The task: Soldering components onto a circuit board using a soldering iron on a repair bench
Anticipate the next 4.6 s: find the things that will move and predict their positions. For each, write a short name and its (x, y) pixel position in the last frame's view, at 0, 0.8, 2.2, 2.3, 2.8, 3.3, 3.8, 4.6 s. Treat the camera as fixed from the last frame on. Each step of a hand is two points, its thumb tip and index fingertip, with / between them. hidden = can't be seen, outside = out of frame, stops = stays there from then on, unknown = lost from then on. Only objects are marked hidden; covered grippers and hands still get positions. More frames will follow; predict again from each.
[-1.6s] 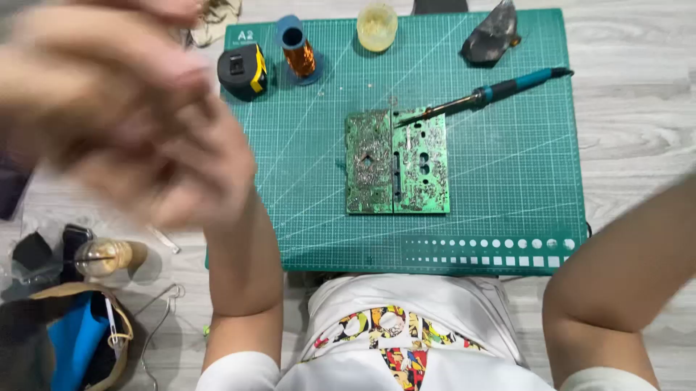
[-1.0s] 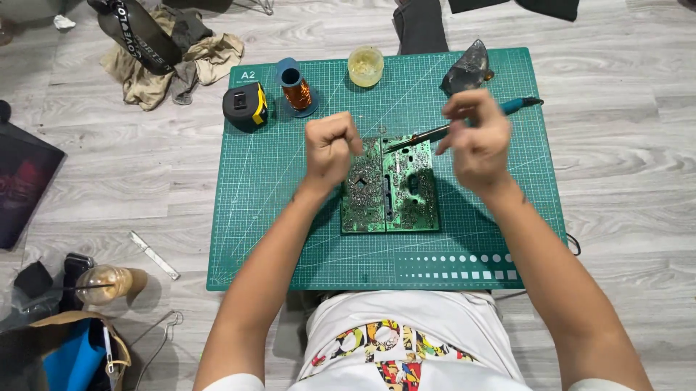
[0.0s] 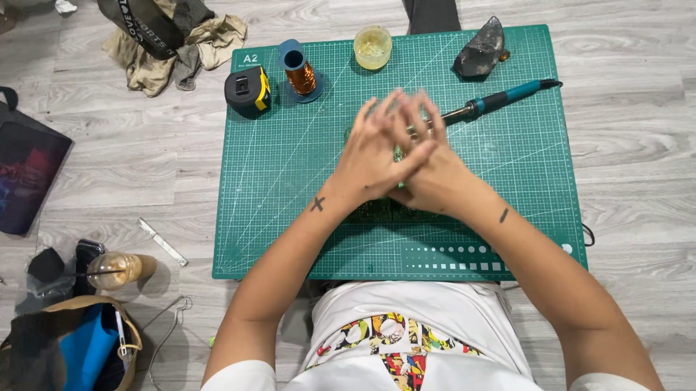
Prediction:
left hand: (437, 151)/(417, 107) (447, 144)/(465, 111) (382, 117)/(377, 139) (379, 109)/(375, 141) (364, 97)/(378, 94) (353, 103)/(373, 104) (374, 109)/(374, 117) (389, 119)/(393, 118)
right hand: (381, 182)/(361, 138) (394, 151)/(399, 105) (440, 129)/(464, 157) (457, 114)/(476, 151) (494, 87)/(519, 124) (479, 91)/(505, 124) (512, 83)/(532, 103) (462, 110)/(488, 137)

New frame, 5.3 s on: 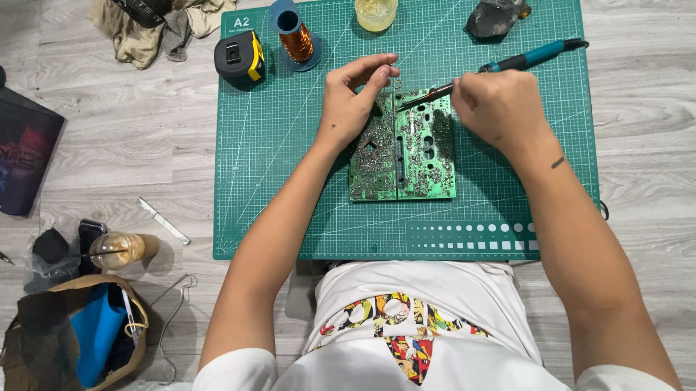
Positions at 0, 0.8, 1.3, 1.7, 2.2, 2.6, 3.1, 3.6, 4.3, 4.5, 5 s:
teal and black soldering iron: (490, 70) (493, 71) (495, 71) (499, 53) (528, 35) (533, 30) (524, 36) (516, 59) stops
thin silver solder wire: (395, 83) (400, 91) (397, 84) (395, 84) (398, 86) (400, 85) (400, 88) (396, 96) (402, 98) stops
left hand: (386, 68)/(396, 57) (401, 86)/(404, 80) (392, 79)/(398, 73) (382, 69)/(385, 65) (391, 75)/(391, 65) (393, 77)/(397, 63) (394, 82)/(396, 69) (393, 89)/(394, 77) (397, 98)/(399, 90) stops
right hand: (459, 81)/(478, 108) (509, 77)/(507, 62) (507, 77)/(510, 63) (515, 58)/(521, 37) (553, 17)/outside (552, 12)/(553, 17) (513, 38)/(518, 19) (509, 44)/(507, 53) (510, 35)/(495, 54) stops

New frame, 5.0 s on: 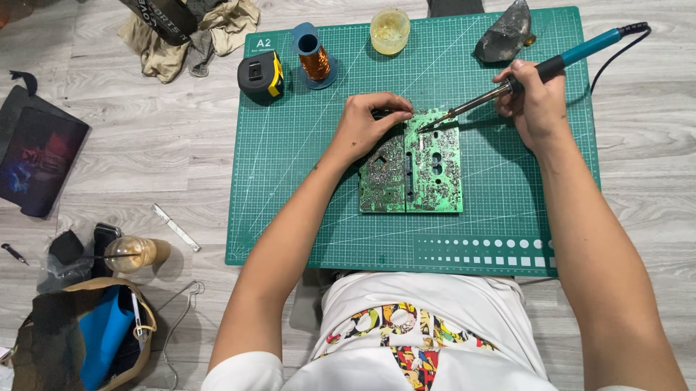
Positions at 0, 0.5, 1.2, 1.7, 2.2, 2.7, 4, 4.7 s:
teal and black soldering iron: (518, 80) (517, 81) (516, 80) (516, 80) (514, 80) (520, 74) (484, 86) (484, 86)
right hand: (514, 62)/(505, 79) (513, 61)/(506, 76) (513, 61)/(502, 78) (510, 62)/(498, 78) (509, 62)/(498, 79) (519, 53)/(503, 70) (456, 107)/(459, 91) (427, 120)/(425, 118)

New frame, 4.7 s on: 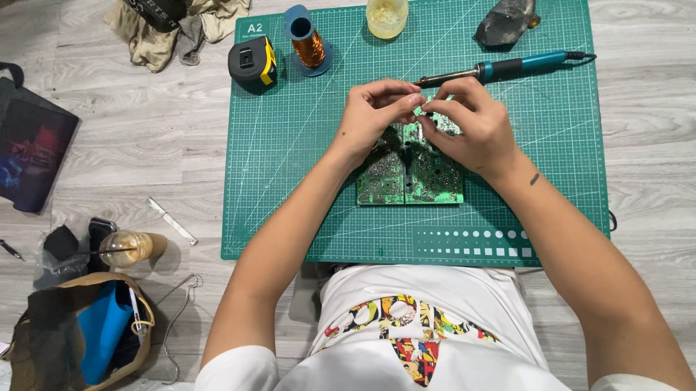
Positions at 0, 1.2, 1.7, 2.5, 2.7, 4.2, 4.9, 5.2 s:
left hand: (420, 96)/(418, 88) (419, 102)/(422, 99) (420, 103)/(422, 100) (418, 105)/(421, 103) (416, 106)/(419, 105) (415, 97)/(421, 87) (410, 98)/(416, 96) (407, 98)/(411, 96)

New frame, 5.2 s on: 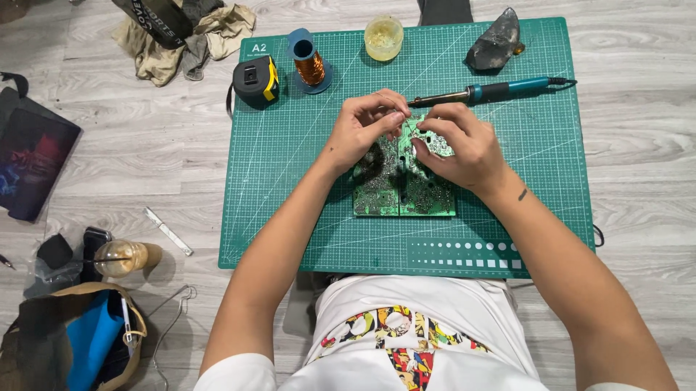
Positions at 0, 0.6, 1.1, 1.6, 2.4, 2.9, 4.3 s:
thin silver solder wire: (413, 121) (416, 131) (424, 140) (423, 143) (424, 143) (425, 134) (418, 140)
left hand: (403, 114)/(408, 112) (410, 127)/(416, 124) (414, 136)/(420, 134) (414, 140)/(421, 140) (415, 141)/(420, 140) (411, 133)/(418, 128) (411, 144)/(409, 147)
right hand: (418, 132)/(418, 125) (426, 133)/(417, 138) (416, 145)/(415, 147) (416, 149)/(415, 151) (414, 150)/(414, 154) (421, 135)/(420, 137) (416, 141)/(416, 145)

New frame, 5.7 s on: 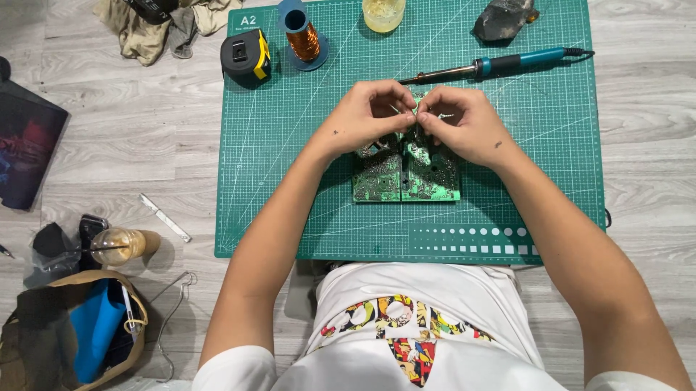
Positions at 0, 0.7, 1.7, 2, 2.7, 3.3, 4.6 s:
left hand: (411, 119)/(415, 107) (425, 138)/(427, 125) (416, 100)/(419, 90) (415, 101)/(416, 90) (415, 100)/(417, 91) stops
right hand: (423, 117)/(422, 119) (429, 102)/(421, 100) (416, 128)/(422, 111) (412, 124)/(418, 117) stops

